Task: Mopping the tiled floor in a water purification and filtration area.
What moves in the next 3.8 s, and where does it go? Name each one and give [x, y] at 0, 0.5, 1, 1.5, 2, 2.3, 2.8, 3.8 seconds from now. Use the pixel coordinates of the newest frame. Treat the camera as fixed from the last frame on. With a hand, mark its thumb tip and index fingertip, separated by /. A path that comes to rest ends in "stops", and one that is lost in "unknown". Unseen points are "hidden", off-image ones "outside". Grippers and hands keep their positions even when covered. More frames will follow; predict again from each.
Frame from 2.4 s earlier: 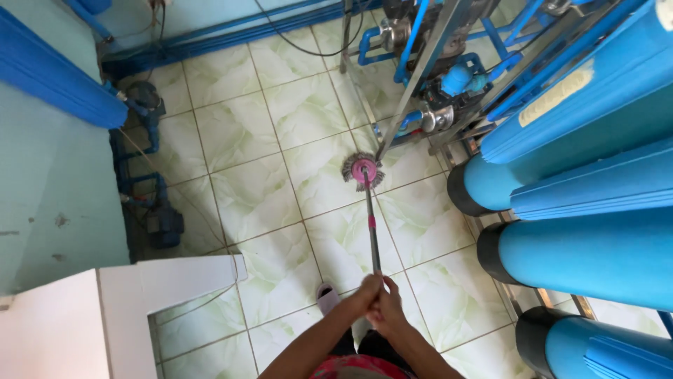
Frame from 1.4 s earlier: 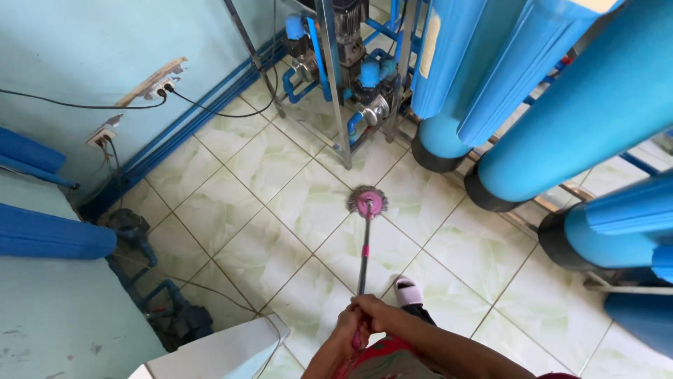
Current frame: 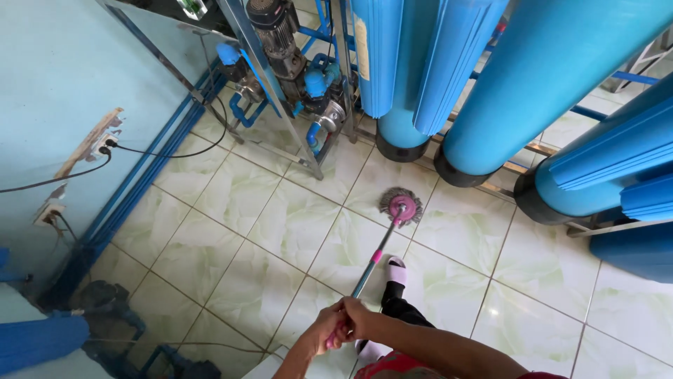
pink and grey spin mop: [376, 256] [409, 227] [396, 267] [435, 240] [410, 289] [424, 276] [484, 250] [469, 221]
left hand: [345, 309]/[352, 298] [390, 273]/[400, 268] [363, 313]/[371, 307] [407, 288]/[415, 294] [380, 341]/[382, 335] [396, 323]/[398, 324] [486, 305]/[491, 307] [489, 268]/[495, 276]
right hand: [336, 304]/[341, 311] [387, 272]/[383, 282] [356, 305]/[351, 314] [405, 277]/[396, 286] [374, 329]/[376, 339] [397, 315]/[396, 323] [511, 294]/[509, 309] [499, 274]/[493, 268]

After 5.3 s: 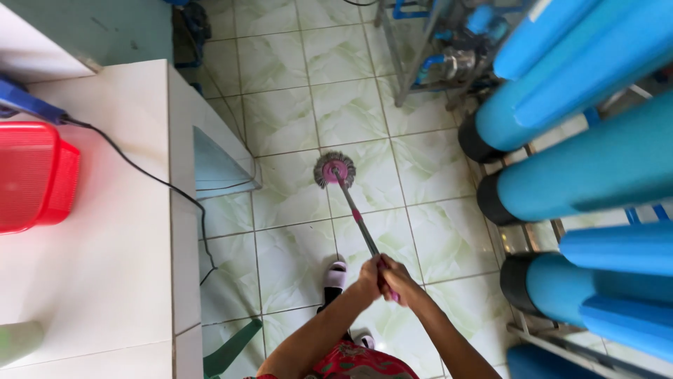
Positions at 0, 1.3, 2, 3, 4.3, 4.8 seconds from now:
pink and grey spin mop: [356, 215] [312, 294] [261, 177] [267, 172] [280, 271] [280, 242]
left hand: [378, 254]/[386, 262] [343, 324]/[345, 326] [286, 206]/[282, 200] [293, 208]/[287, 202] [332, 297]/[343, 303] [333, 268]/[344, 272]
right hand: [380, 264]/[376, 253] [343, 342]/[343, 333] [284, 212]/[283, 208] [290, 213]/[288, 205] [331, 321]/[324, 314] [337, 278]/[330, 270]

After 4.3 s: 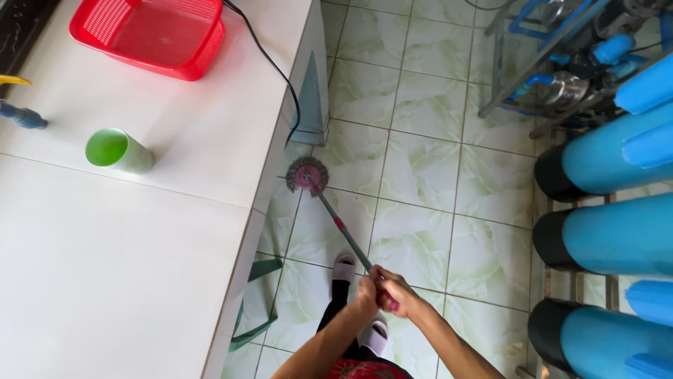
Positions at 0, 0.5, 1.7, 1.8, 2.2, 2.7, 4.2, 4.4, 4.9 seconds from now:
pink and grey spin mop: [340, 223] [347, 198] [304, 140] [301, 144] [332, 169] [339, 196] [314, 260] [362, 291] [409, 333]
left hand: [373, 267]/[382, 276] [384, 241]/[393, 249] [336, 166]/[346, 166] [328, 166]/[331, 167] [384, 192]/[398, 194] [390, 213]/[401, 213] [366, 287]/[351, 284] [419, 334]/[399, 323] outside/[424, 374]
right hand: [377, 282]/[372, 273] [393, 248]/[387, 239] [341, 153]/[337, 157] [334, 157]/[329, 160] [391, 185]/[381, 185] [397, 207]/[388, 208] [374, 301]/[362, 292] [428, 347]/[421, 345] outside

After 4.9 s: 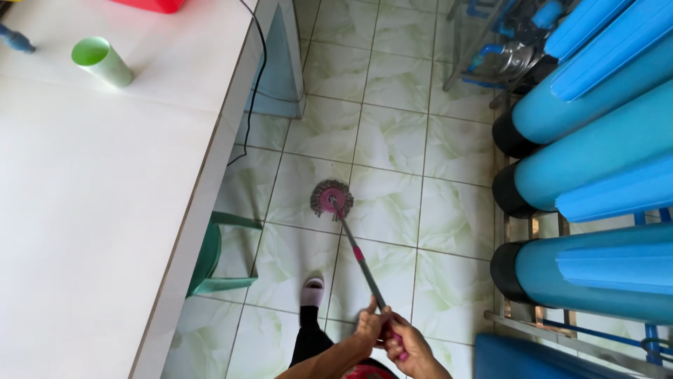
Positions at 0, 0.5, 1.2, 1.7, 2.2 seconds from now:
pink and grey spin mop: [357, 254] [346, 199] [383, 197] [395, 259] [424, 233]
left hand: [388, 307]/[373, 294] [364, 250]/[358, 244] [378, 246]/[372, 235] [385, 322]/[384, 300] [408, 284]/[405, 272]
right hand: [392, 317]/[388, 311] [365, 255]/[358, 253] [376, 253]/[376, 245] [378, 330]/[382, 322] [409, 291]/[407, 281]

